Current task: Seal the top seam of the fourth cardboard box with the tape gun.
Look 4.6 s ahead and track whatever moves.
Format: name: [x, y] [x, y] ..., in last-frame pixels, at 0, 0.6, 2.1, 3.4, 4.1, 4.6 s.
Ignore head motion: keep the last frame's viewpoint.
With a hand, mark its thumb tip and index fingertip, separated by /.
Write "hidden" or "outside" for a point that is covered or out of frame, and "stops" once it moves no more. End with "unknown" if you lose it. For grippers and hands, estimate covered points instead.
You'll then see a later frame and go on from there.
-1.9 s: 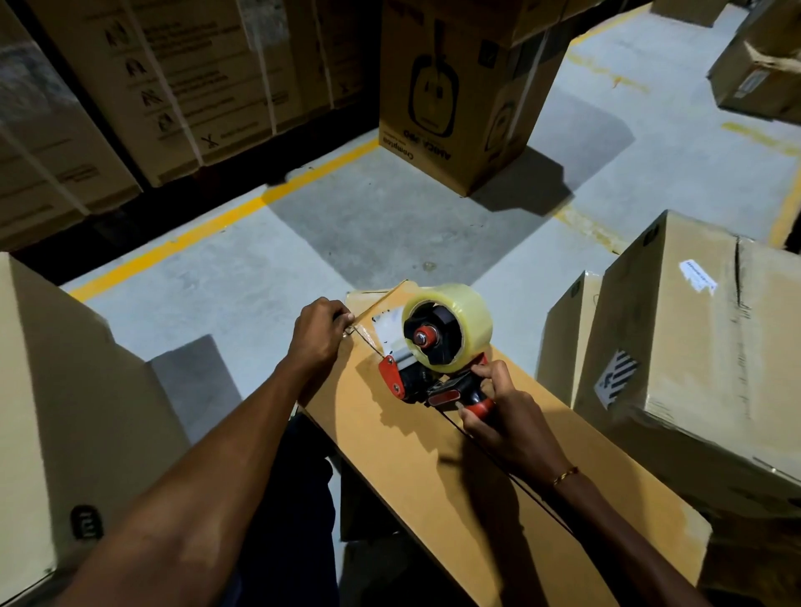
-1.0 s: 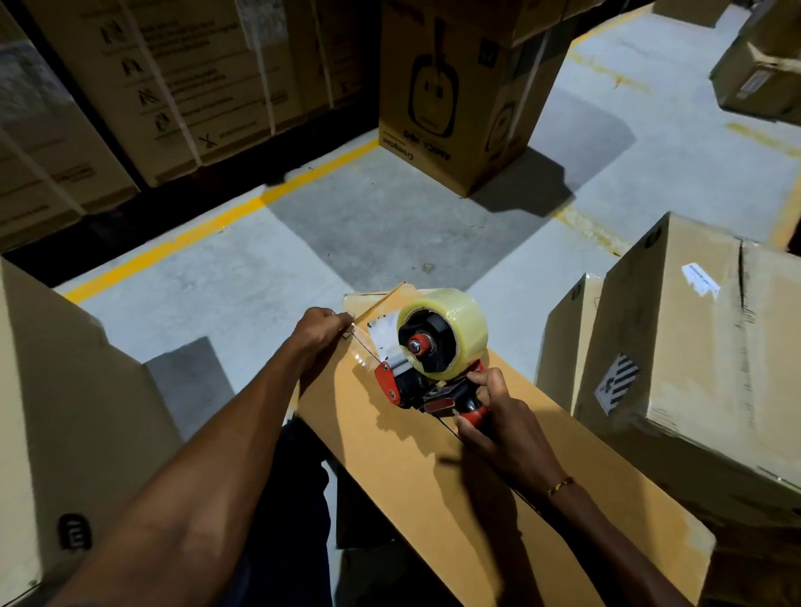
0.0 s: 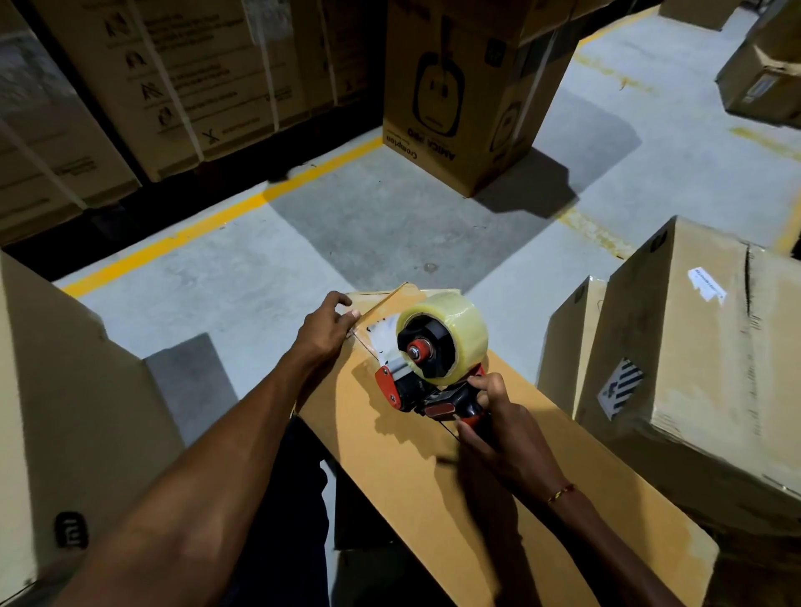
red and black tape gun: [431, 363] [439, 387] [493, 417] [480, 433] [478, 434] [474, 426]
long orange-brown cardboard box: [488, 466] [500, 477] [516, 489] [516, 500] [514, 498] [508, 486]
left hand: [355, 309]/[351, 311] [351, 350]/[356, 374] [384, 378]/[344, 337] [405, 425]/[377, 361] [367, 377]/[355, 346] [366, 350]/[343, 373]
right hand: [455, 423]/[468, 380] [469, 450]/[480, 408] [541, 488]/[543, 432] [553, 498]/[542, 446] [530, 498]/[532, 442] [524, 489]/[532, 439]

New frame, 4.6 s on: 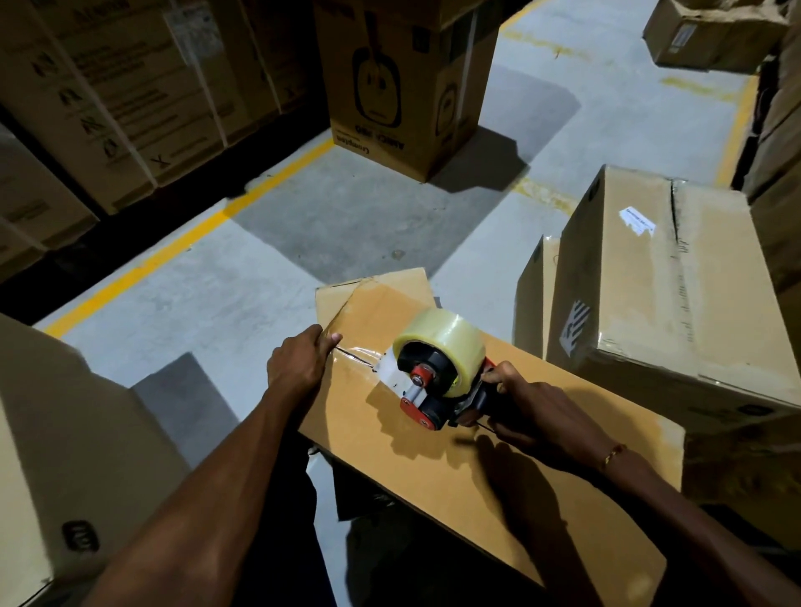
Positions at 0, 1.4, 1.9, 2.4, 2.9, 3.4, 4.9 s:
red and black tape gun: [436, 374] [438, 375] [437, 381] [439, 354] [505, 387] [512, 400] [494, 400]
long orange-brown cardboard box: [482, 428] [474, 426] [472, 426] [468, 419] [472, 423] [478, 427] [466, 417]
left hand: [334, 330]/[316, 355] [399, 403]/[399, 373] [400, 404]/[405, 371] [396, 408]/[404, 373] [406, 398]/[408, 367] [430, 413]/[409, 359] [406, 386]/[385, 343]
right hand: [489, 421]/[485, 373] [488, 422]/[483, 375] [490, 419]/[477, 370] [499, 397]/[487, 354] [586, 428]/[561, 379] [582, 458]/[567, 399] [564, 445]/[551, 399]

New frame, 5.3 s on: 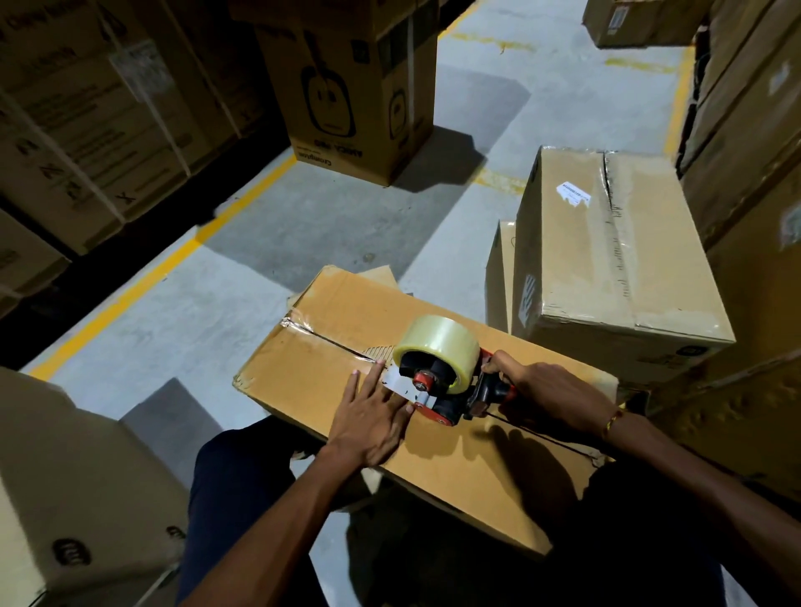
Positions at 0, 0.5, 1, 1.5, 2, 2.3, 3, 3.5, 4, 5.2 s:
red and black tape gun: [438, 374] [429, 357] [468, 369] [478, 386] [478, 388] [478, 387] [477, 373] [474, 378] [470, 371] [544, 411]
long orange-brown cardboard box: [425, 390] [421, 388] [415, 382] [422, 385] [422, 384] [421, 383] [417, 382] [419, 383] [413, 380] [426, 382]
left hand: [410, 404]/[414, 380] [409, 394]/[407, 369] [402, 394]/[406, 367] [425, 400]/[412, 361] [414, 399]/[407, 360] [380, 371]/[354, 340] [318, 336]/[295, 320] [399, 390]/[383, 351] [434, 401]/[421, 369] [480, 422]/[455, 374]
right hand: [503, 403]/[483, 364] [501, 381]/[477, 344] [546, 400]/[516, 352] [550, 411]/[525, 372] [545, 410]/[526, 379] [548, 418]/[526, 377] [546, 407]/[529, 358] [545, 409]/[523, 362] [546, 404]/[519, 358] [630, 446]/[599, 400]

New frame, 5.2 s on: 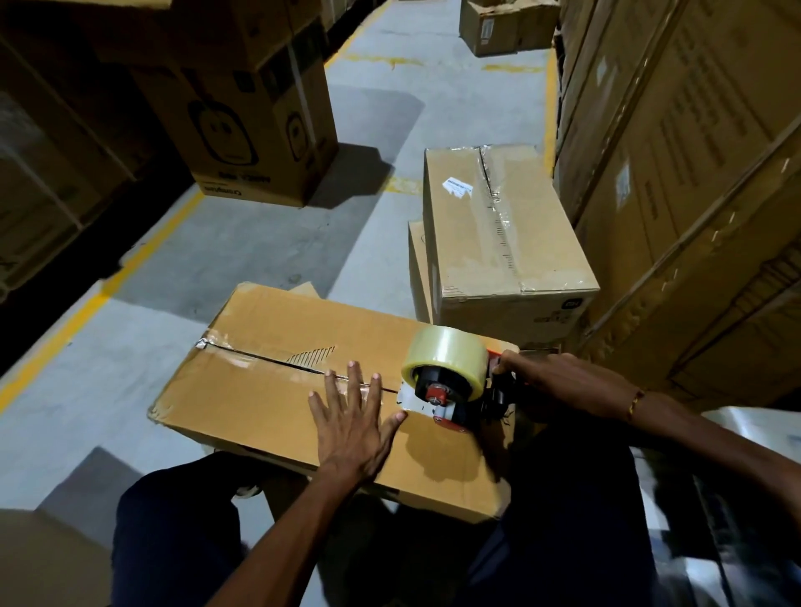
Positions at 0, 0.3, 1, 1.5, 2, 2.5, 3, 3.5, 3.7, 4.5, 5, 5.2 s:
red and black tape gun: [448, 382] [448, 387] [443, 387] [388, 381] [362, 358] [367, 356] [373, 362] [399, 376] [415, 375] [414, 381] [351, 364] [352, 359]
long orange-brown cardboard box: [344, 382] [347, 383] [345, 387] [314, 374] [302, 348] [307, 346] [308, 349] [302, 347] [312, 347] [309, 349] [288, 326] [290, 324]
left hand: [399, 407]/[372, 369] [430, 434]/[419, 397] [396, 430]/[381, 392] [335, 405]/[326, 374] [303, 369]/[308, 347] [330, 376]/[333, 366] [335, 379]/[336, 359] [338, 379]/[339, 352] [371, 394]/[374, 374] [422, 451]/[406, 394] [357, 427]/[354, 365] [357, 422]/[359, 365]
right hand: [520, 394]/[490, 361] [516, 399]/[486, 365] [506, 406]/[481, 366] [448, 399]/[426, 364] [412, 386]/[396, 346] [420, 388]/[400, 347] [427, 391]/[407, 356] [462, 400]/[431, 367] [469, 410]/[444, 363] [471, 415]/[452, 374] [404, 397]/[387, 363] [407, 390]/[389, 360]

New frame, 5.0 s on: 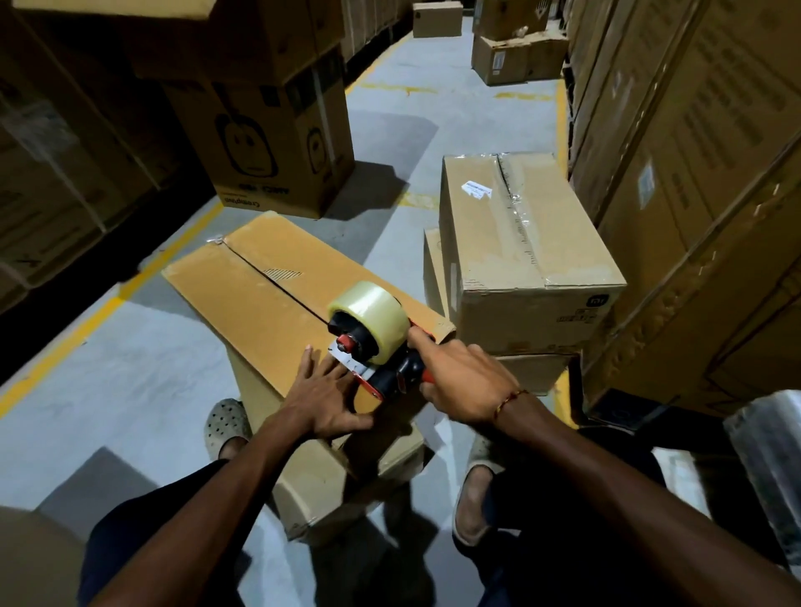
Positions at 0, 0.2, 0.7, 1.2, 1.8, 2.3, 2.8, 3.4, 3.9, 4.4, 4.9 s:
red and black tape gun: [373, 342] [373, 338] [403, 354] [413, 361] [410, 369] [414, 368] [454, 341] [459, 323] [428, 324] [417, 318] [379, 289]
long orange-brown cardboard box: [307, 310] [309, 310] [313, 308] [314, 308] [313, 310] [310, 309] [307, 310] [307, 306] [289, 331] stops
left hand: [374, 415]/[371, 356] [374, 411]/[376, 357] [381, 408]/[386, 367] [383, 409]/[396, 375] [359, 336]/[361, 332] [411, 306]/[404, 319] [379, 377]/[375, 372] [416, 369]/[400, 357] [360, 425]/[358, 422] [335, 380]/[319, 365] [335, 372]/[315, 340]
right hand: [427, 379]/[410, 341] [430, 371]/[412, 339] [460, 384]/[437, 351] [463, 404]/[445, 358] [456, 406]/[441, 368] [453, 413]/[438, 382] [483, 391]/[488, 361] [480, 374]/[489, 344] [448, 372]/[458, 343] [429, 364]/[443, 340] [384, 328]/[398, 309]

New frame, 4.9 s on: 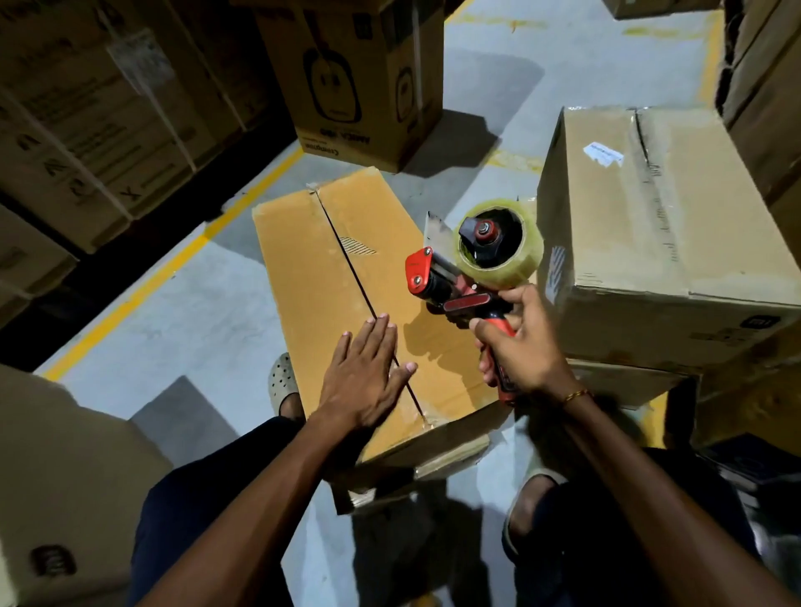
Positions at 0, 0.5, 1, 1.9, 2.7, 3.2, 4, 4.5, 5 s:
red and black tape gun: [478, 275] [436, 258] [392, 212] [363, 195] [367, 196] [384, 207] [452, 303] [442, 311] [454, 310]
long orange-brown cardboard box: [368, 303] [368, 302] [374, 320] [359, 307] [359, 317] [367, 321] [381, 325] [403, 314] [389, 317]
left hand: [411, 361]/[392, 319] [408, 353]/[386, 309] [375, 280]/[357, 253] [333, 205]/[320, 175] [326, 192]/[319, 187] [332, 238]/[321, 220] [332, 334]/[309, 320] [323, 351]/[299, 323] [343, 422]/[310, 375]
right hand: [476, 323]/[499, 304] [443, 294]/[457, 279] [392, 244]/[407, 233] [362, 225]/[378, 216] [367, 230]/[380, 219] [388, 239]/[403, 231] [457, 347]/[470, 330] [448, 355]/[462, 336] [454, 354]/[469, 336]

